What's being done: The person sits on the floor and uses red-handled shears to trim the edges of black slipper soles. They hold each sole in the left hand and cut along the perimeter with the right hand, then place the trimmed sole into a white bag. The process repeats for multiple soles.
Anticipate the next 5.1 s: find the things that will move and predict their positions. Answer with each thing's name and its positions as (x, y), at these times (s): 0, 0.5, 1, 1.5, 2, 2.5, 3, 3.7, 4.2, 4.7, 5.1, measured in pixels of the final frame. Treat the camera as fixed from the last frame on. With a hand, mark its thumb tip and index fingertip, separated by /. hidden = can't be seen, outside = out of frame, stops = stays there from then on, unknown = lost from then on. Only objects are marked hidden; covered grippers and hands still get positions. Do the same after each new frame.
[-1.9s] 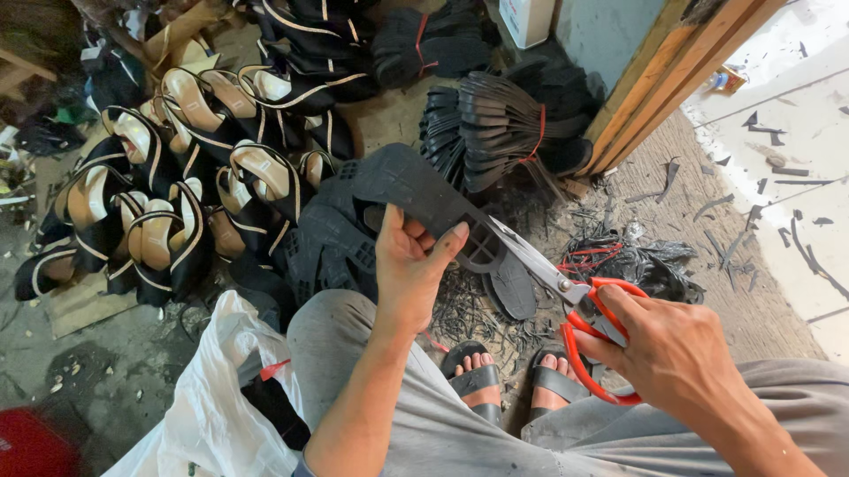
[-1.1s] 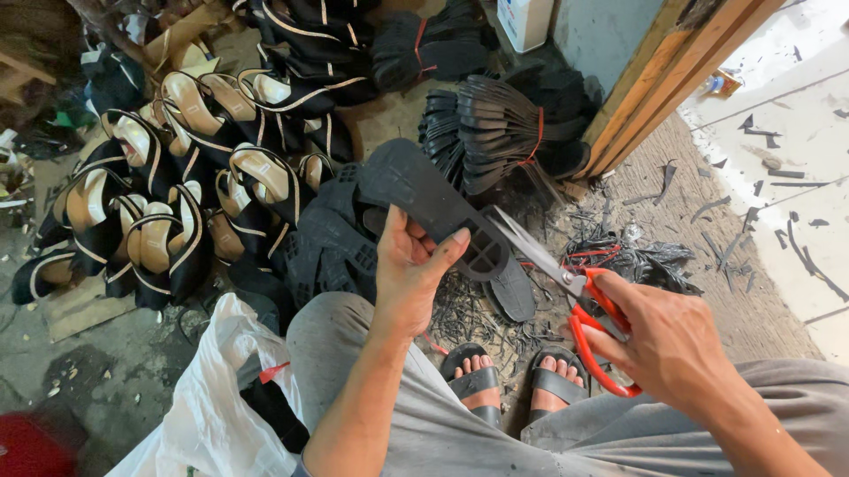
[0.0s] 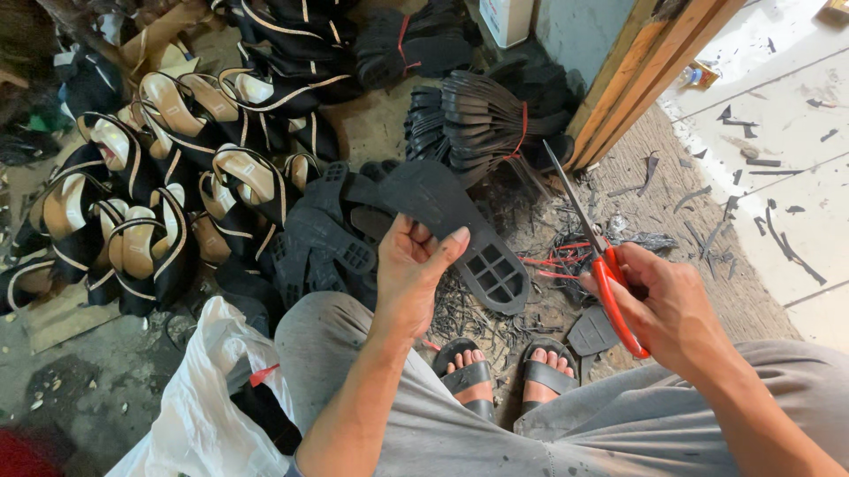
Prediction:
red-handled shears: (601, 252) (573, 262) (578, 260) (627, 234) (601, 229) (593, 240) (610, 216) (552, 273) stops
black slipper sole with grid heel: (451, 228) (449, 218) (436, 220) (414, 222) (414, 222) (414, 222) (414, 222) hidden hidden hidden hidden
black slipper sole with grid heel: hidden hidden hidden hidden hidden (562, 279) (529, 248) (441, 234) (450, 241) (442, 238) (444, 238)
left hand: (465, 235)/(447, 202) (474, 243)/(443, 197) (451, 241)/(424, 204) (535, 235)/(517, 210) (507, 244)/(473, 220) (571, 275)/(572, 235) (527, 249)/(525, 226) (435, 230)/(413, 204) (419, 227)/(407, 210) (435, 233)/(407, 212) (442, 237)/(414, 212)
right hand: (592, 276)/(623, 287) (569, 302)/(595, 276) (575, 298)/(604, 280) (612, 260)/(628, 260) (599, 263)/(630, 261) (595, 285)/(610, 254) (578, 263)/(589, 257) (544, 322)/(572, 263) (544, 323)/(578, 275) stops

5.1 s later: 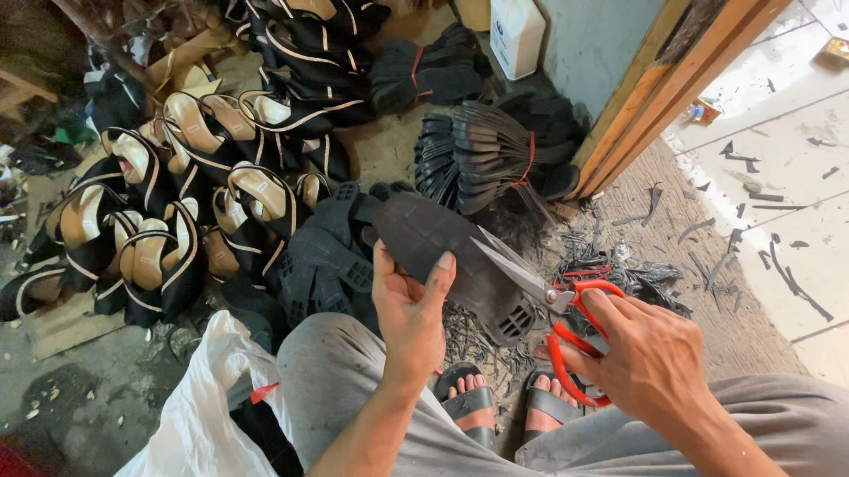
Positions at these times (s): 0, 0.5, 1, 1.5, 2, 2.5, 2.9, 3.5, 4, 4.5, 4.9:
red-handled shears: (558, 299) (559, 304) (559, 307) (559, 300) (559, 297) (562, 294) (571, 292) (572, 299) (573, 314) (571, 306) (602, 276)
black slipper sole with grid heel: (451, 261) (457, 265) (455, 269) (468, 282) (478, 287) (483, 291) (479, 293) (468, 309) (457, 318) (458, 322) (455, 269)
left hand: (449, 260)/(423, 234) (455, 263)/(430, 234) (454, 264)/(427, 229) (473, 279)/(452, 242) (485, 287)/(470, 246) (489, 293)/(476, 242) (480, 282)/(477, 235) (473, 303)/(485, 257) (465, 314)/(484, 269) (463, 315)/(481, 267) (446, 258)/(439, 240)
right hand: (544, 347)/(584, 300) (551, 351)/(584, 306) (551, 355)/(580, 304) (548, 346)/(586, 302) (550, 348)/(587, 297) (551, 344)/(588, 298) (565, 341)/(597, 298) (579, 353)/(612, 307) (582, 367)/(597, 305) (581, 356)/(603, 301) (598, 323)/(630, 285)

